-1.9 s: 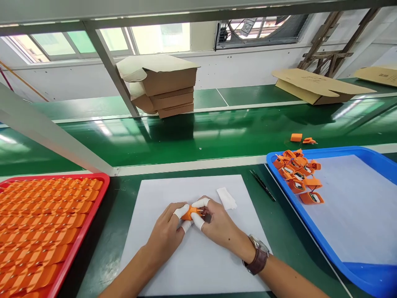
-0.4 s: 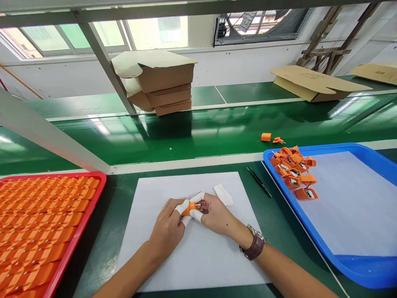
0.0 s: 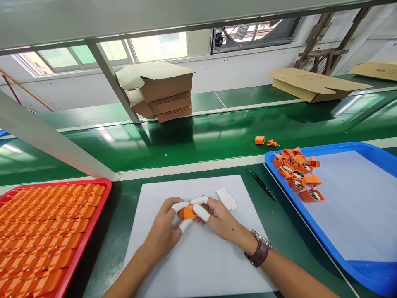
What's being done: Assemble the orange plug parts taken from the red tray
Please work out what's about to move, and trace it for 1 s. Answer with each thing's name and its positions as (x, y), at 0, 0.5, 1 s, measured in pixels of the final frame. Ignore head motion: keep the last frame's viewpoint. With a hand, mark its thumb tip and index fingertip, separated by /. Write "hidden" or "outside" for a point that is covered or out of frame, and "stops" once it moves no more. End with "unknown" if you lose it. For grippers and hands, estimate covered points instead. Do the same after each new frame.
orange plug adapter: (188, 212) (180, 208) (180, 209)
left hand: (186, 217)/(188, 204) (182, 219)/(181, 198) (182, 215)/(183, 203)
right hand: (196, 208)/(191, 208) (197, 213)/(188, 204) (199, 223)/(191, 224)

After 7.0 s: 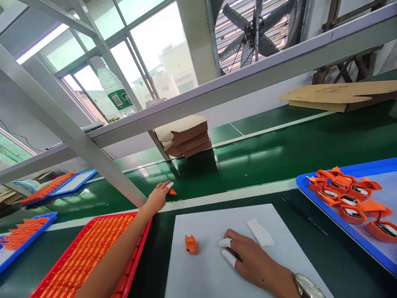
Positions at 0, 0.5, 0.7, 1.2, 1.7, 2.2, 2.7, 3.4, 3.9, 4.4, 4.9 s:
orange plug adapter with wired cap: (171, 191) (219, 193) (264, 215) (269, 219) stops
orange plug adapter with wired cap: (191, 244) (191, 244) (191, 244) (191, 244) (207, 247) (216, 250) (218, 256) (220, 259) (220, 259) (218, 259) (218, 255)
left hand: (166, 198)/(174, 187) (215, 197)/(219, 191) (254, 217)/(261, 216) (199, 202)/(193, 186) (212, 254)/(214, 239) (214, 260)/(214, 239) (218, 265)/(218, 245) (222, 264)/(222, 247) (221, 264)/(224, 251) (221, 264)/(221, 246) (219, 263)/(219, 242)
right hand: (230, 251)/(227, 258) (232, 253)/(231, 256) (230, 253)/(230, 255) (232, 255)/(233, 257) (227, 256)/(221, 235) (230, 251)/(220, 242) (229, 260)/(217, 252) (230, 261)/(218, 253) (231, 262)/(219, 255) (231, 262)/(215, 251) (228, 264)/(216, 238)

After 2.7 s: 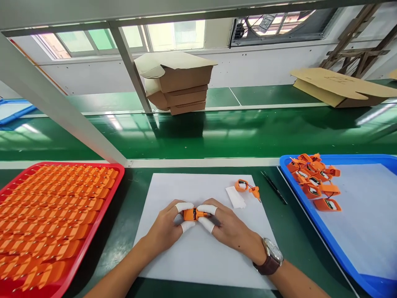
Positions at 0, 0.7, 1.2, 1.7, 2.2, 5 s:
right hand: (205, 219)/(195, 213) (204, 219)/(195, 213) (205, 220)/(196, 215) (205, 220)/(193, 212) (203, 222)/(196, 201) unknown

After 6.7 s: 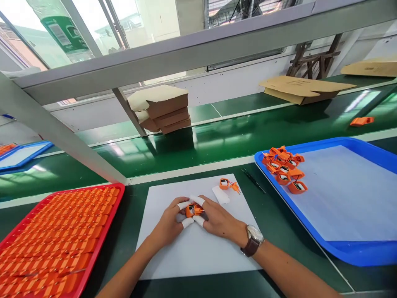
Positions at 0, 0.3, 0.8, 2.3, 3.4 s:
left hand: (193, 219)/(195, 204) (187, 215)/(188, 200) (186, 222)/(189, 206) (188, 222)/(193, 217) (189, 221)/(193, 213)
right hand: (199, 217)/(189, 199) (198, 214)/(191, 201) (200, 215)/(189, 209) (196, 217)/(189, 214) (197, 219)/(189, 214)

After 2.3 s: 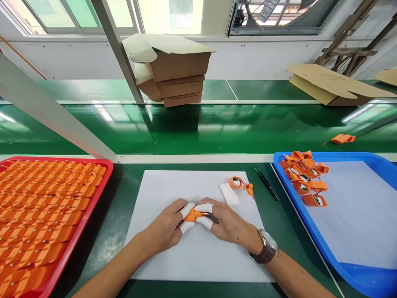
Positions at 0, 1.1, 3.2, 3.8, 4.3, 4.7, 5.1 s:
orange plug adapter with wired cap: (239, 184) (239, 184) (239, 184) (239, 184) (239, 184) (236, 180) (214, 173)

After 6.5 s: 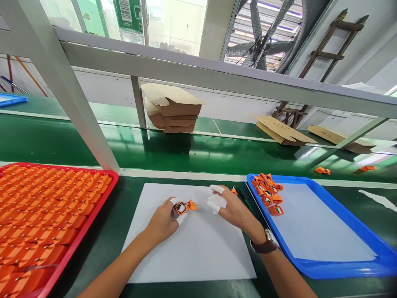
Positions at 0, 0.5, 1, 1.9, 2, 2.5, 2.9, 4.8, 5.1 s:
orange plug adapter with wired cap: (184, 207) (187, 208) (185, 213) (187, 211) (189, 210) (189, 214) (189, 213) hidden outside
right hand: (213, 203)/(210, 187) (195, 213)/(191, 201) (193, 219)/(191, 208) (194, 216)/(191, 208) (195, 213)/(193, 206) (194, 216)/(192, 212) (192, 215)/(190, 211) unknown

